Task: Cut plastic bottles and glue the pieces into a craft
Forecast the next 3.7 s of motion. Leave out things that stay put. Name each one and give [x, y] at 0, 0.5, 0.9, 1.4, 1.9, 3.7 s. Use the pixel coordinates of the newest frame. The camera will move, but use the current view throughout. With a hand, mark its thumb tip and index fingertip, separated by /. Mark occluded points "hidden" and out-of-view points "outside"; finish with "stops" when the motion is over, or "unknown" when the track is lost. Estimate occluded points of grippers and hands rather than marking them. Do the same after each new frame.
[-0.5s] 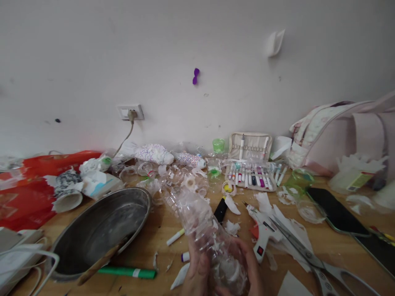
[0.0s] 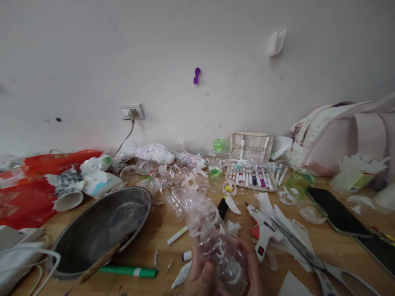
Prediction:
clear plastic bottle craft: [214, 241] [215, 239] [216, 238] [226, 237] [240, 240] [234, 240]
left hand: [207, 257]/[200, 223] [212, 260]/[208, 220] [214, 256]/[209, 216] [218, 284]/[214, 222] [231, 281]/[228, 239] [227, 261]/[228, 248]

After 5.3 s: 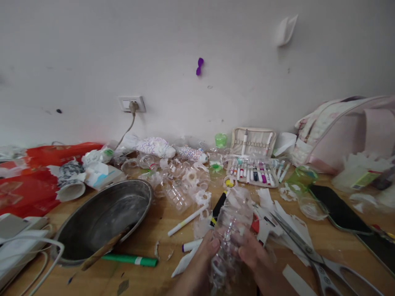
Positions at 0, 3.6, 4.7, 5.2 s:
left hand: [218, 239]/[230, 233] [218, 245]/[236, 236] [240, 281]/[239, 235] [242, 283]/[243, 236]
right hand: [238, 248]/[222, 225] [240, 231]/[229, 228] [240, 236]/[229, 235] [238, 235]/[229, 231]

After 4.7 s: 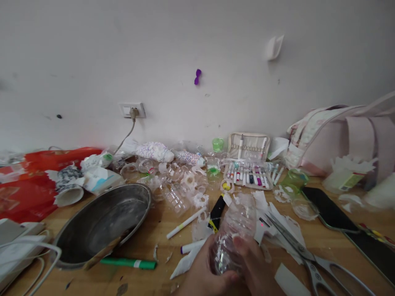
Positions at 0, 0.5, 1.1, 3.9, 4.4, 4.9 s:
clear plastic bottle craft: [235, 233] [234, 232] [231, 231] [202, 204] stops
white and red hot glue gun: [261, 226] [261, 226] [261, 226] hidden hidden [252, 217]
left hand: [236, 275]/[235, 234] [237, 276]/[239, 235] [229, 265]/[230, 238] [205, 228]/[194, 208] [206, 225]/[195, 207] [203, 225]/[198, 210]
right hand: [235, 234]/[226, 234] [234, 234]/[226, 232] [233, 234]/[218, 228] unknown

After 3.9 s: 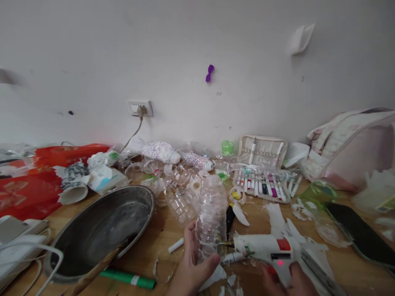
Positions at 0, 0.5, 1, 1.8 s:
left hand: [214, 252]/[200, 222] [215, 249]/[202, 220] [211, 247]/[205, 224] [208, 241]/[199, 226]

